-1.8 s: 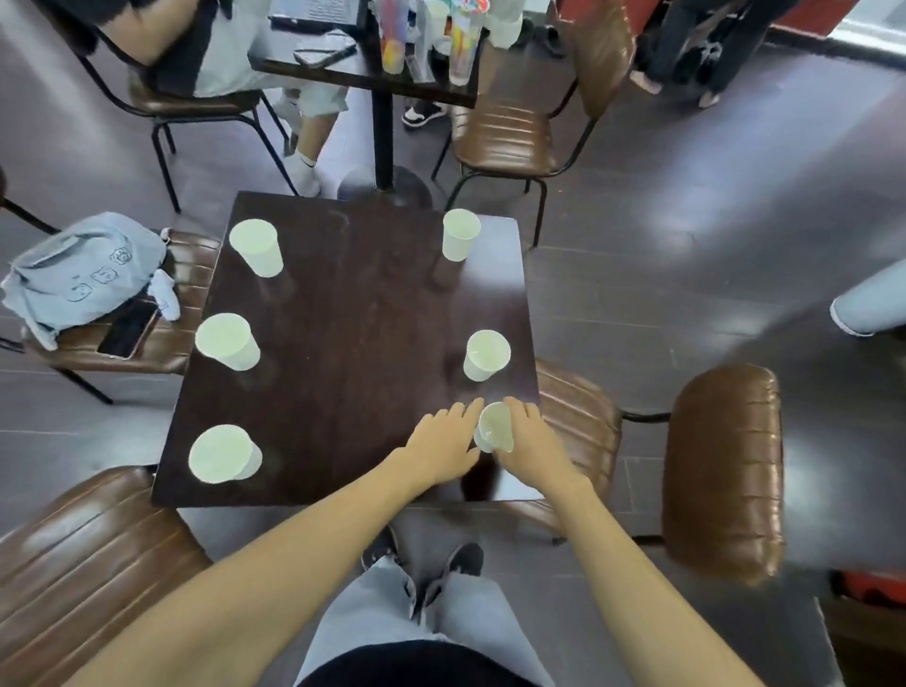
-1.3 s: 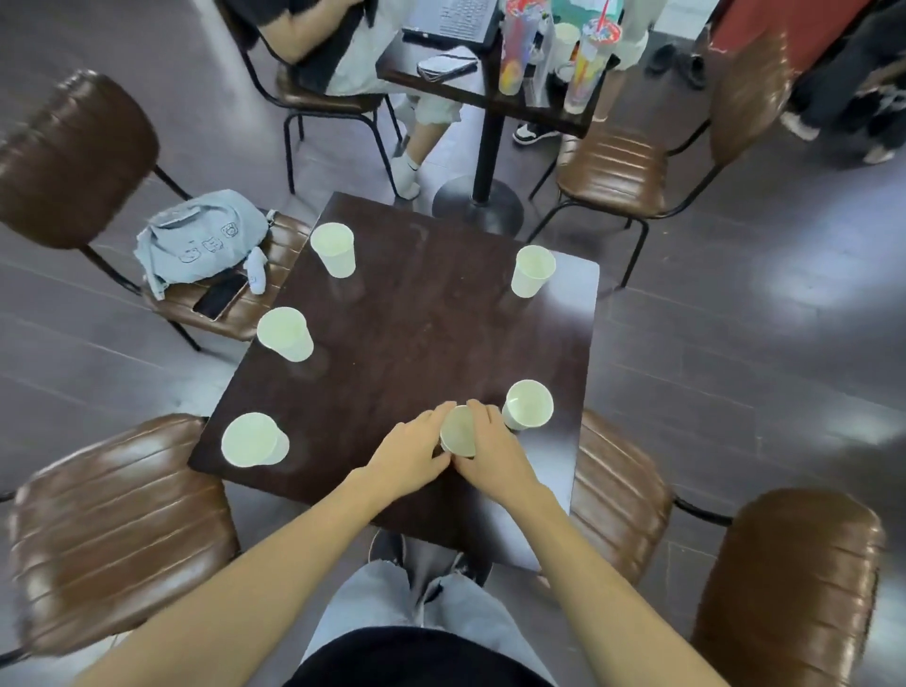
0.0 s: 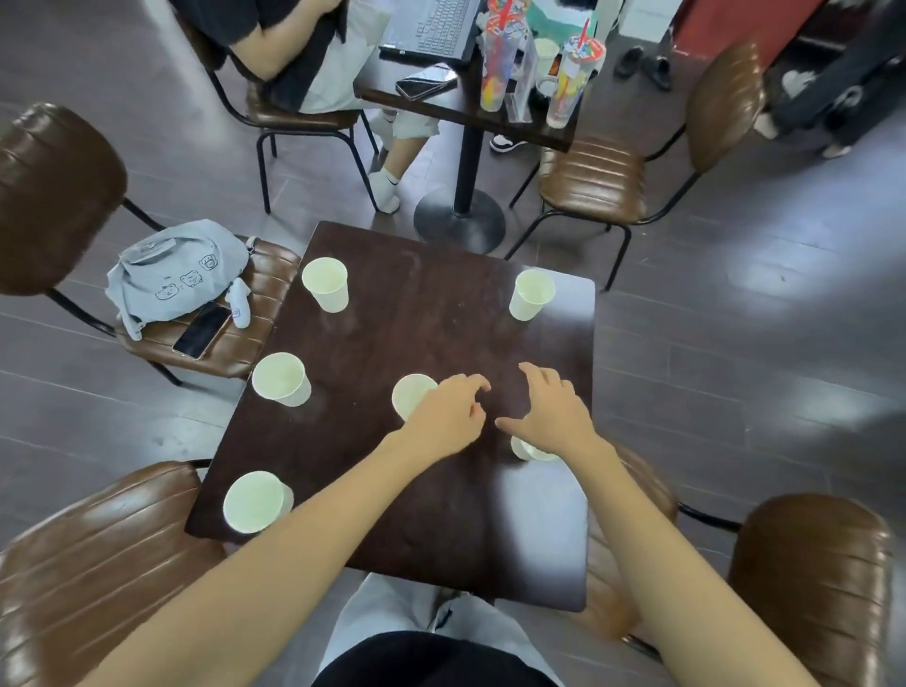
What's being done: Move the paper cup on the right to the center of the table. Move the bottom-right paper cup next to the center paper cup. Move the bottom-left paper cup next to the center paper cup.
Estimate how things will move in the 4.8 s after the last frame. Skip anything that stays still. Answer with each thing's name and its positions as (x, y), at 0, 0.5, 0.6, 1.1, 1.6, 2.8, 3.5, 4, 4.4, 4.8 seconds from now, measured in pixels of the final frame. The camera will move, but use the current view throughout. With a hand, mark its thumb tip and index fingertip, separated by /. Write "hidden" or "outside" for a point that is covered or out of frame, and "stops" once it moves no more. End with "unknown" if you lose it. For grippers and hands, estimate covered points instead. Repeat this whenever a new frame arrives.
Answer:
white paper cup: (529, 449) (521, 430) (508, 424) (462, 410) stops
white paper cup: (258, 501) (258, 501) (258, 501) (258, 501) (258, 501) (268, 491) (341, 397) (357, 393) (368, 394) (368, 396)
left hand: (472, 405)/(485, 388) (508, 465)/(525, 440) (503, 458)/(515, 432) (460, 449)/(467, 418) (453, 449)/(450, 421) (225, 497)/(246, 488) (312, 398)/(324, 393) (328, 403)/(333, 393) (337, 414)/(325, 390) (270, 430)/(253, 412)
right hand: (495, 421)/(523, 366) (510, 450)/(528, 420) (498, 446)/(514, 416) (455, 431)/(465, 393) (458, 441)/(471, 379) (294, 509)/(276, 474) (368, 378)/(355, 391) (396, 368)/(371, 383) (400, 373)/(385, 384) (339, 349)/(331, 346)

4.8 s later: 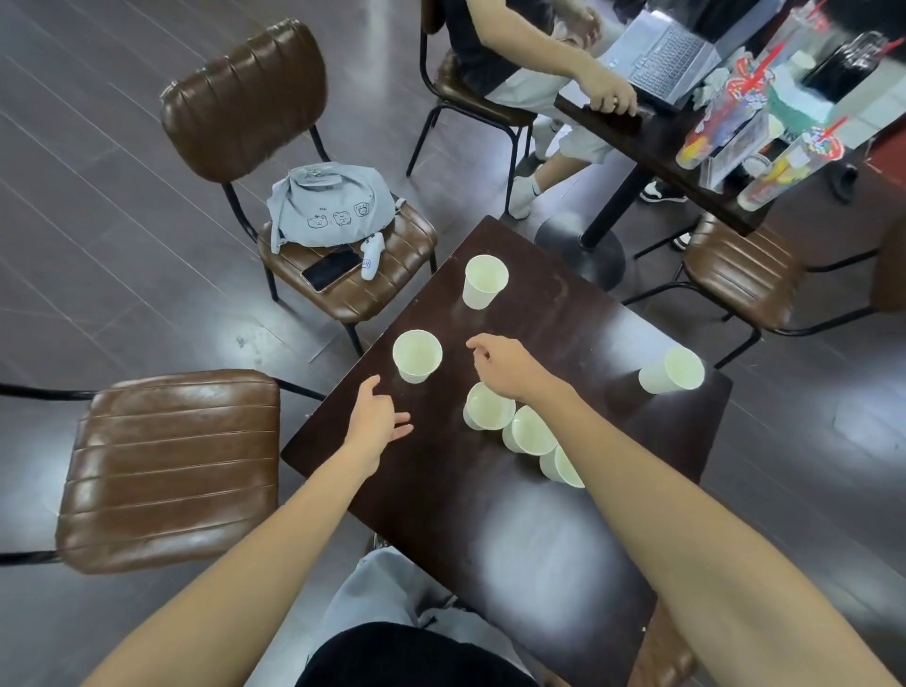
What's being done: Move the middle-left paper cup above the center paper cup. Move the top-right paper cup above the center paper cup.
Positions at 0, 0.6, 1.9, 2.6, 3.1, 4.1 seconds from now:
white paper cup: (416, 356) (440, 341) (524, 379) (523, 386) stops
white paper cup: (674, 371) (674, 371) (674, 371) (674, 371) (674, 371) (589, 400)
left hand: (389, 398)/(375, 373) (419, 347)/(427, 328) (496, 358)/(513, 369) (557, 331)/(567, 333) (647, 347)/(660, 339) (597, 372)/(581, 390)
right hand: (485, 353)/(472, 344) (470, 335)/(460, 344) (559, 382)/(565, 392) (608, 374)/(594, 380) (688, 388)/(709, 374) (620, 421)/(599, 417)

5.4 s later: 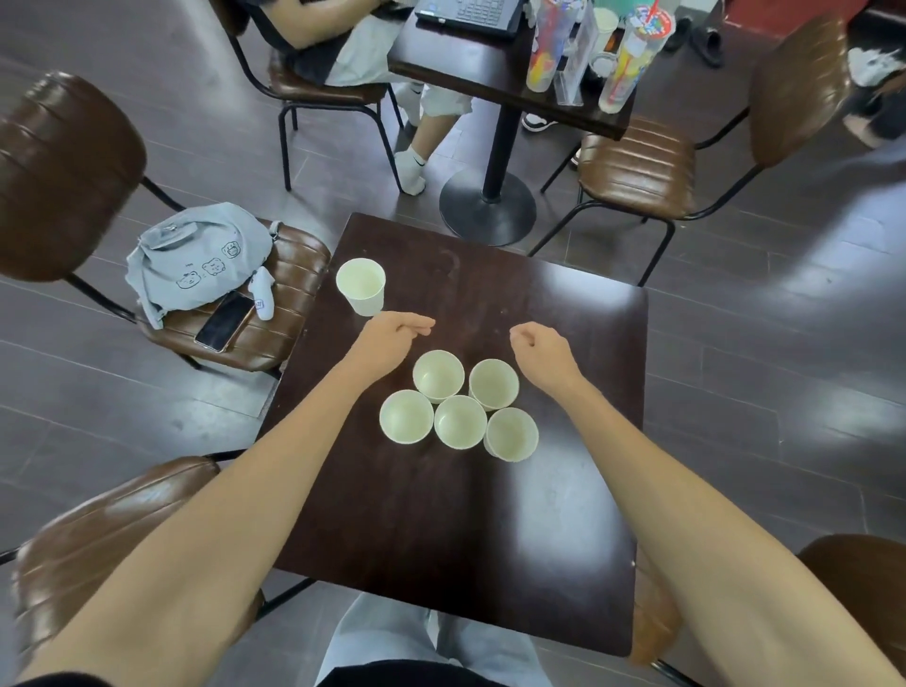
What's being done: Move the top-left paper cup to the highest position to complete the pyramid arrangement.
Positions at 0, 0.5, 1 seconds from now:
white paper cup: (361, 285) (361, 285) (413, 290)
left hand: (402, 328)/(429, 326) (313, 288)/(320, 273) (387, 296)/(405, 281)
right hand: (519, 335)/(508, 340) (390, 280)/(395, 264) (439, 285)/(433, 280)

